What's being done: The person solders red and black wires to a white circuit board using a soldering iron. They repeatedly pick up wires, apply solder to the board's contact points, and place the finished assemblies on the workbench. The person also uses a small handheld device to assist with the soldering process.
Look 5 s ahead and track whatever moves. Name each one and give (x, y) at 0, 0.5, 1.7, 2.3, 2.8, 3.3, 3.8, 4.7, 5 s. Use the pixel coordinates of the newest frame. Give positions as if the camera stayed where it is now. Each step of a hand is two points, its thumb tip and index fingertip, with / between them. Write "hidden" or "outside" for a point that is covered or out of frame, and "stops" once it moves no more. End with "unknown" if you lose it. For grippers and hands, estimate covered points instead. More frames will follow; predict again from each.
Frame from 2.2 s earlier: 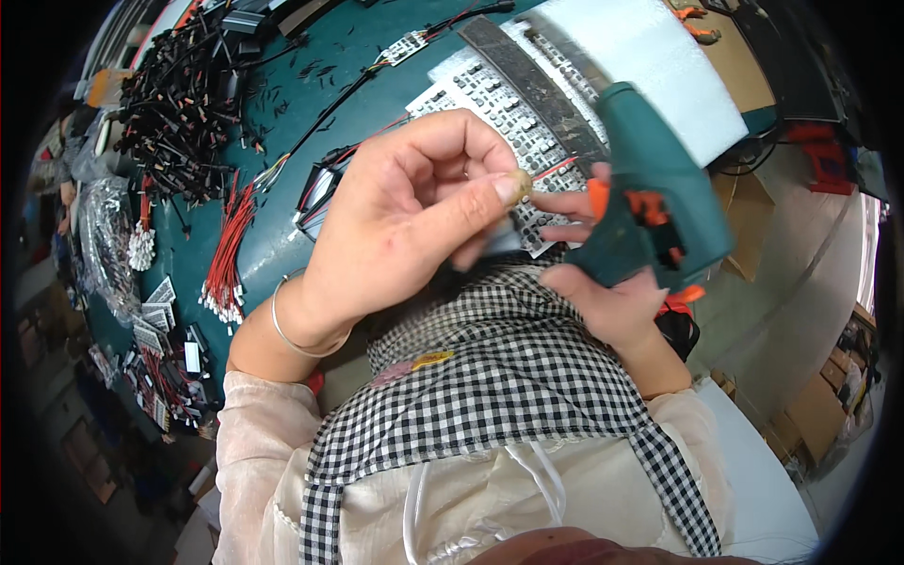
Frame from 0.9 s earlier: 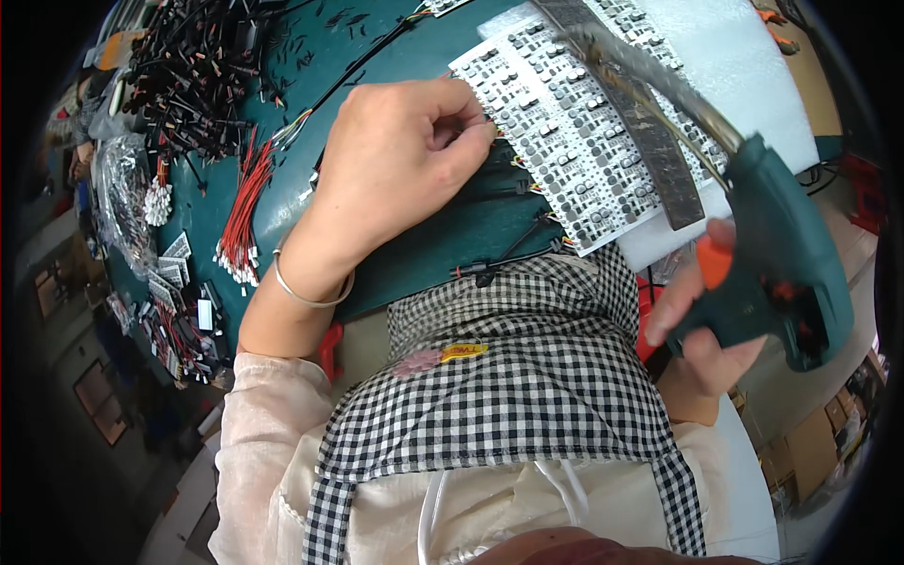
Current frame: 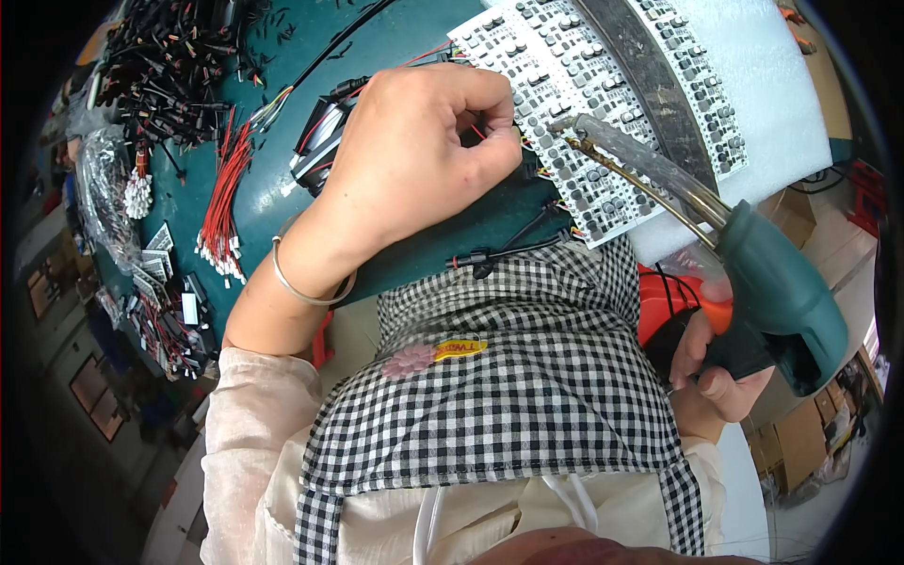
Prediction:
green soldering gun: (763, 266) (746, 259) (783, 253) (787, 255) (759, 256) (741, 242) (751, 243) (749, 228) (802, 241)
black plastic housing: (318, 155) (318, 155) (318, 155) (318, 155) (319, 154) (329, 184) stops
red and black wire lead: (477, 133) (481, 135) (484, 137) (483, 124) (482, 114) (479, 114) stops
left hand: (504, 131)/(489, 128) (500, 129)/(491, 127) (502, 128)/(493, 121) stops
right hand: (709, 374)/(721, 275) (686, 373)/(698, 293) (720, 372)/(737, 264) (726, 380)/(734, 264) (693, 371)/(715, 275) (681, 349)/(703, 284) (689, 353)/(710, 289) (700, 355)/(722, 276) (740, 367)/(749, 239)

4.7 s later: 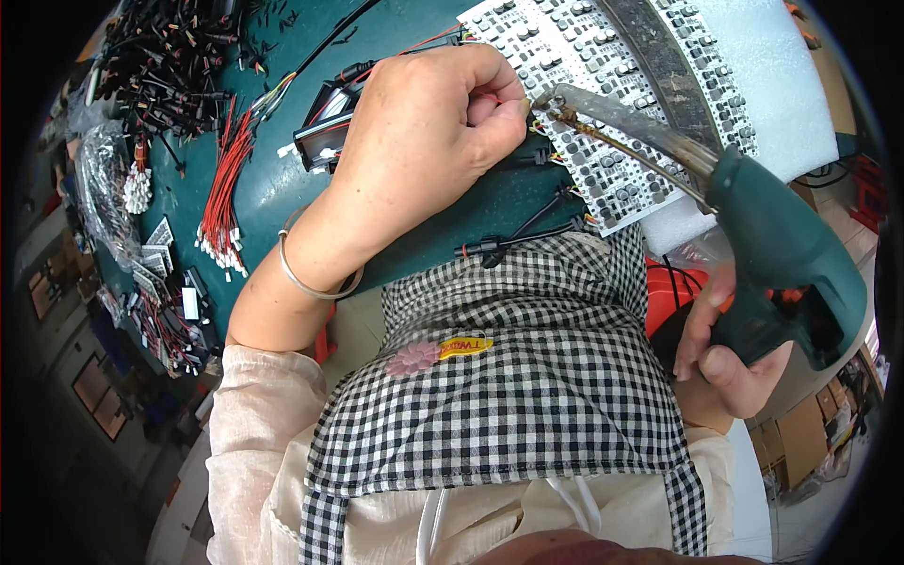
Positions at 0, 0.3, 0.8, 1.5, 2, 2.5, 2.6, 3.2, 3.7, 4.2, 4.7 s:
green soldering gun: (763, 219) (814, 233) (818, 236) (844, 236) (847, 233) (866, 219) (866, 222) (871, 233) (873, 220) (871, 228) (866, 213)
black plastic housing: hidden hidden hidden outside outside (613, 11) (668, 187) (727, 231) (737, 226) (742, 239) (721, 252)
red and black wire lead: (487, 93) (491, 91) (457, 97) (405, 110) stops
red and black wire lead: hidden hidden hidden hidden hidden hidden hidden hidden (201, 221) (289, 179) (283, 202)
left hand: (514, 102)/(504, 101) (518, 104)/(506, 100) (512, 105)/(504, 95) outside outside (557, 64)/outside (612, 202)/(611, 115) (307, 158)/(302, 145) (190, 217)/(189, 220) (291, 200)/(273, 198) (288, 210)/(287, 200)
right hand: (716, 345)/(735, 267) (755, 359)/(761, 230) (757, 364)/(757, 239) (781, 347)/(790, 216) (784, 347)/(792, 215) (750, 278)/(809, 179) (706, 247)/(800, 155) (719, 289)/(806, 178) (735, 279)/(807, 162) (738, 292)/(812, 179) (725, 306)/(801, 157)

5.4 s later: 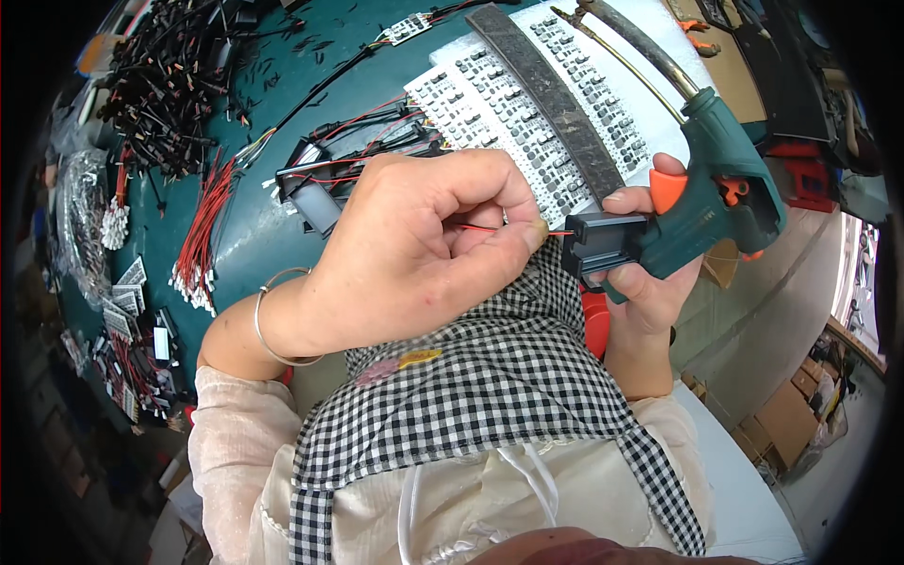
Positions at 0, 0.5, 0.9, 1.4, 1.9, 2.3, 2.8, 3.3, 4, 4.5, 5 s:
green soldering gun: (718, 155) (710, 152) (715, 156) (661, 147) (618, 173) (698, 193) (686, 261) (673, 256) (662, 239) (709, 228) (716, 226)
black plastic housing: (605, 242) (597, 243) (592, 245) (546, 254) (504, 259) hidden hidden hidden hidden hidden hidden
red and black wire lead: (487, 227) (488, 232) (489, 235) (543, 262) (566, 257) (435, 180) (441, 179) (446, 179) (449, 177) (448, 177) (456, 180)
left hand: (515, 239)/(511, 239) (510, 243)/(503, 245) (506, 247)/(501, 247) (544, 254)/(566, 227) (544, 268)/(535, 254) (456, 183)/(443, 181) (460, 182)/(455, 179) (458, 174)/(452, 175) (457, 175)/(453, 174) (457, 175)/(453, 174) (423, 172)/(430, 153)
right hand: (611, 276)/(654, 156) (607, 270)/(644, 158) (598, 275)/(647, 160) (556, 288)/(616, 154) (523, 298)/(561, 181) (618, 295)/(641, 191) (652, 363)/(640, 273) (646, 353)/(637, 282) (636, 341)/(632, 279) (672, 332)/(665, 249) (681, 325)/(669, 240)

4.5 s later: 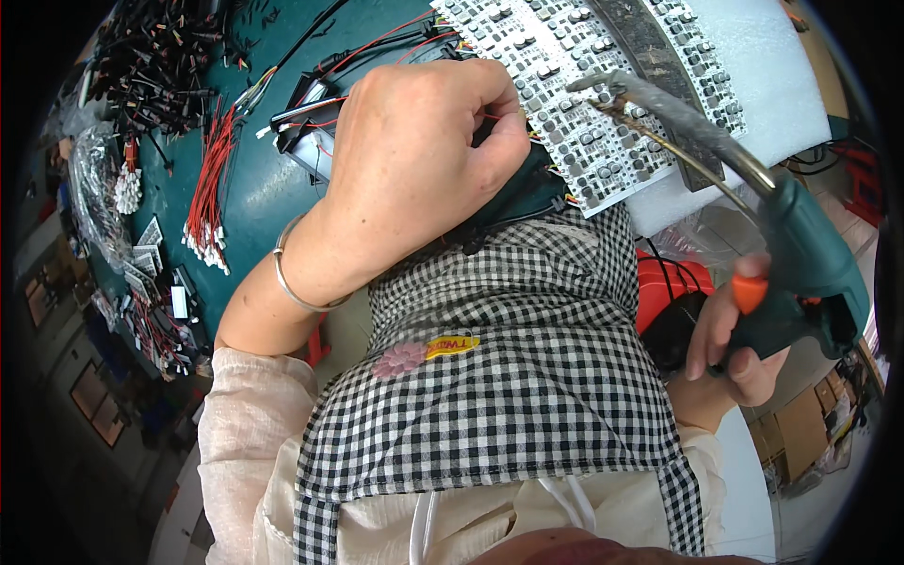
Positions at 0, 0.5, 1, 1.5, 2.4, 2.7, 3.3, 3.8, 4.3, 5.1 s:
green soldering gun: (802, 240) (809, 239) (812, 226) (814, 229) (771, 272) (753, 261) (737, 249) (796, 248) (799, 241) (831, 226)
black plastic housing: hidden hidden (390, 147) (401, 123) hidden hidden hidden hidden hidden (347, 219)
red and black wire lead: (492, 117) (496, 124) (404, 148) (452, 134) hidden hidden hidden hidden hidden (384, 204)
left hand: (503, 115)/(498, 114) (457, 111)/(467, 85) (357, 179)/(336, 155) (421, 115)/(408, 99) (510, 127)/(509, 120) (510, 121)/(510, 121) (510, 125)/(506, 124) (508, 124)/(505, 126) (501, 126)/(502, 122) (304, 81)/(292, 61)
right hand: (740, 358)/(747, 246) (750, 350)/(752, 235) (758, 345)/(758, 218) (750, 350)/(754, 223) (716, 379)/(737, 266) (700, 371)/(714, 279) (675, 364)/(695, 295) (743, 359)/(748, 246) (740, 359)/(747, 244) (767, 338)/(779, 212)

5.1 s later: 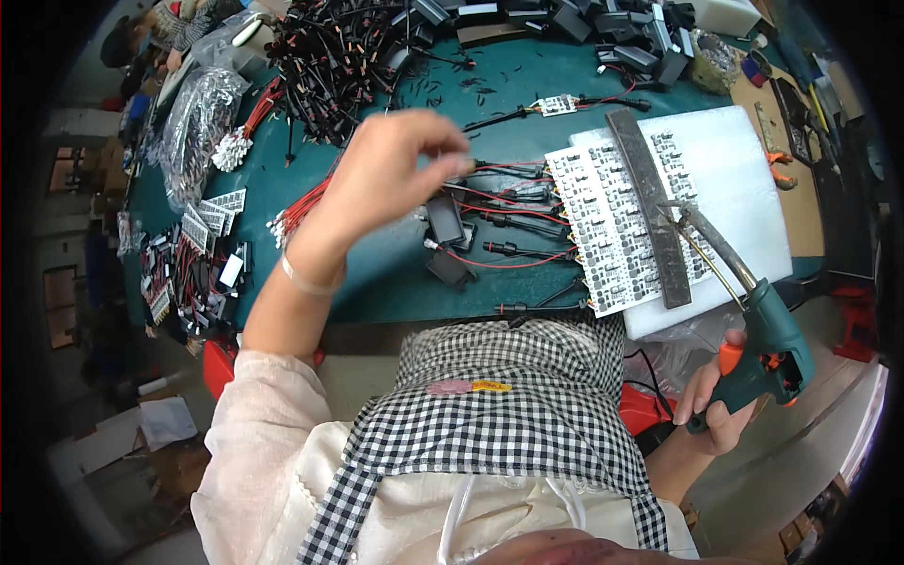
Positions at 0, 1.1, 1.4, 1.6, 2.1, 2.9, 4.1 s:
green soldering gun: (770, 325) (763, 276) (772, 286) (772, 277) (772, 269) (778, 297) (778, 296)
black plastic housing: hidden (636, 309) (631, 321) (637, 318) (642, 316) (683, 335) (675, 334)
red and black wire lead: hidden hidden hidden (345, 195) (420, 256) (597, 301) (632, 319)
left hand: (459, 165)/(458, 146) (607, 328)/(608, 311) (447, 206)/(441, 190) (342, 199)/(332, 194) (454, 255)/(455, 252) (607, 307)/(611, 301) (611, 324)/(620, 308)
right hand: (717, 404)/(734, 325) (637, 335)/(715, 261) (656, 340)/(729, 273) (668, 336)/(738, 267) (670, 339)/(734, 261) (701, 360)/(742, 283) (691, 361)/(739, 281)

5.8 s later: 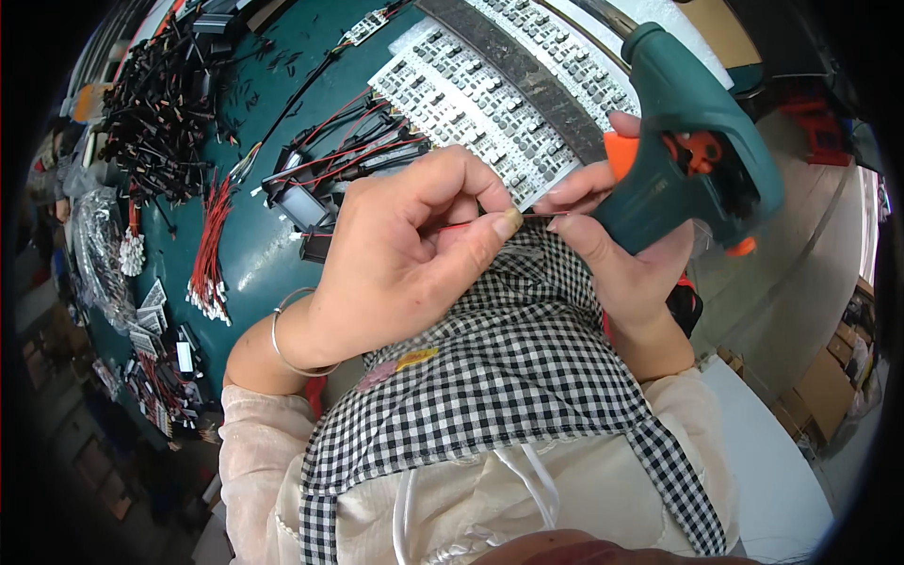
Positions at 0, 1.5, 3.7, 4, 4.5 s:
green soldering gun: (685, 120) (731, 224) (713, 222) (715, 225) (707, 243)
red and black wire lead: (473, 220) (420, 176) (448, 172) (447, 174) (439, 190)
left hand: (497, 231)/(492, 220) (443, 169)/(436, 165) (456, 179)/(448, 179) (460, 183)/(453, 177) (460, 188)/(452, 186)
right hand: (563, 215)/(616, 115) (687, 318)/(681, 220) (680, 329)/(664, 246) (683, 329)/(671, 239) (674, 339)/(663, 256)

